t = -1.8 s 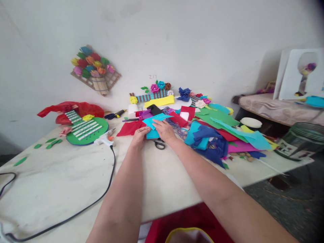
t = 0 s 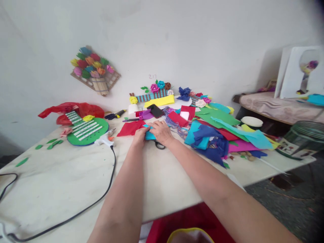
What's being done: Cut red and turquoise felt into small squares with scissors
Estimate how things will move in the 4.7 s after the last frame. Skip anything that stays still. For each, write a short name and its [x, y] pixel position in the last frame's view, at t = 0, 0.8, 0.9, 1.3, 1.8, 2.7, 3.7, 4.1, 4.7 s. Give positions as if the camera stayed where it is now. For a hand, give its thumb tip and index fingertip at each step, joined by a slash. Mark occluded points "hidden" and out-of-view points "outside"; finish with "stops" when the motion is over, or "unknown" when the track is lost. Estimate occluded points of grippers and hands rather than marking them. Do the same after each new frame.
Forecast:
left hand: [151, 127]/[150, 128] [151, 127]/[149, 128] [151, 127]/[149, 128] [150, 127]/[149, 129] [151, 128]/[149, 129] [150, 126]/[149, 129] [148, 126]/[146, 130] [148, 126]/[146, 129] [143, 121]/[148, 128]
right hand: [151, 131]/[149, 133] [151, 131]/[149, 133] [151, 131]/[149, 133] [156, 124]/[152, 124] [151, 132]/[150, 134] [179, 118]/[176, 118] [169, 121]/[170, 125] [161, 128]/[159, 121] [160, 128]/[155, 125]

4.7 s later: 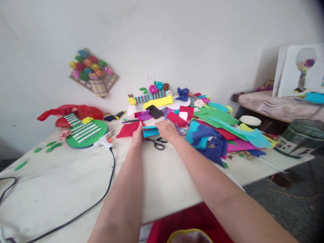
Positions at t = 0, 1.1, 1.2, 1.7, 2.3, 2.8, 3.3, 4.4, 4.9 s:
turquoise felt piece: [152, 132] [151, 128] [151, 128] [154, 131] [157, 132] [156, 133] [156, 133] [158, 135] [159, 133]
right hand: [159, 128]/[154, 126] [156, 135]/[153, 135] [155, 136]/[153, 135] [157, 124]/[157, 122] [158, 125]/[158, 124] [157, 125]/[154, 121] [154, 126]/[152, 121] [150, 127]/[150, 127] [149, 123]/[150, 125]

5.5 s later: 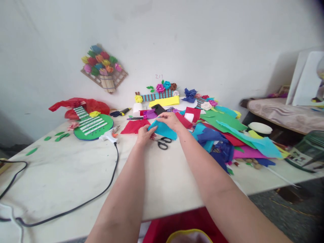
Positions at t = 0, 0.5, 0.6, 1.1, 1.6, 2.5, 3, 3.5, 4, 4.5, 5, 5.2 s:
left hand: [158, 126]/[154, 131] [158, 128]/[154, 132] [158, 128]/[154, 132] [149, 122]/[151, 127] [151, 127]/[152, 125] [152, 129]/[151, 129] [152, 130]/[151, 128] [148, 127]/[150, 127] [153, 128]/[151, 130] [153, 129]/[151, 131] [155, 130]/[154, 130] [155, 131]/[153, 131]

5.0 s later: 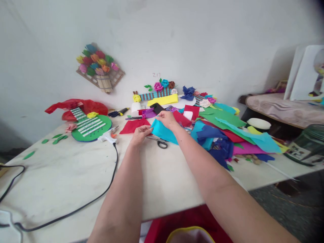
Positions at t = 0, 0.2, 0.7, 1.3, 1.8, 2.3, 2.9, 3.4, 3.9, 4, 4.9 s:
turquoise felt piece: [164, 132] [163, 132] [163, 132] [163, 131] [163, 131] [162, 132] [162, 132] [160, 128] stops
left hand: [154, 130]/[153, 129] [153, 130]/[152, 130] [154, 131]/[154, 129] [154, 132]/[152, 131] [153, 128]/[152, 130] [154, 127]/[152, 129] [154, 126]/[151, 129] [150, 124]/[147, 126] [149, 125]/[146, 127] stops
right hand: [156, 117]/[156, 118] [155, 118]/[155, 118] [154, 119]/[154, 119] [151, 122]/[151, 121] [151, 122]/[151, 122] [151, 123]/[151, 123] [150, 123]/[150, 123] [157, 125]/[156, 120] [158, 125]/[162, 125] [157, 124]/[162, 125] [161, 124]/[162, 123]

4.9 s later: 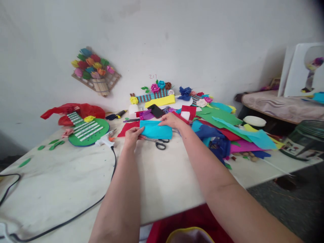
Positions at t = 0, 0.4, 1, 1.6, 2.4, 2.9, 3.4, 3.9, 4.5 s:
turquoise felt piece: [156, 130] [156, 130] [154, 127] [150, 124] [149, 121] [152, 120] [153, 121] [151, 122] [151, 124]
left hand: [145, 127]/[142, 130] [145, 128]/[142, 130] [144, 126]/[142, 127] [140, 127]/[141, 125] [142, 127]/[139, 122] [144, 126]/[141, 121] [144, 127]/[139, 120] [140, 121]/[143, 124] [146, 123]/[145, 125]
right hand: [159, 125]/[160, 125] [159, 125]/[158, 123] [161, 124]/[160, 121] [162, 120]/[159, 118] [154, 119]/[155, 115] [153, 115]/[154, 120] [152, 120]/[151, 121] [151, 121]/[150, 122] [153, 120]/[153, 122]

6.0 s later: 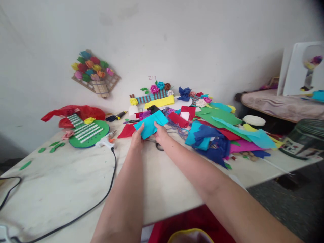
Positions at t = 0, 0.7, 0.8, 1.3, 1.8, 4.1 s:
turquoise felt piece: [151, 124] [149, 124] [149, 124] [147, 124] [140, 123] [141, 124]
black-handled scissors: [158, 144] [158, 144] [158, 144] [158, 144] [157, 143] [158, 130]
left hand: [145, 124]/[145, 125] [144, 127]/[143, 125] [144, 126]/[143, 125] [142, 126]/[141, 130] [134, 127]/[133, 133] [135, 127]/[135, 127]
right hand: [154, 121]/[154, 122] [152, 122]/[152, 123] [151, 121]/[152, 123] [153, 120]/[153, 123] [159, 145]/[161, 139] [155, 130]/[159, 133]

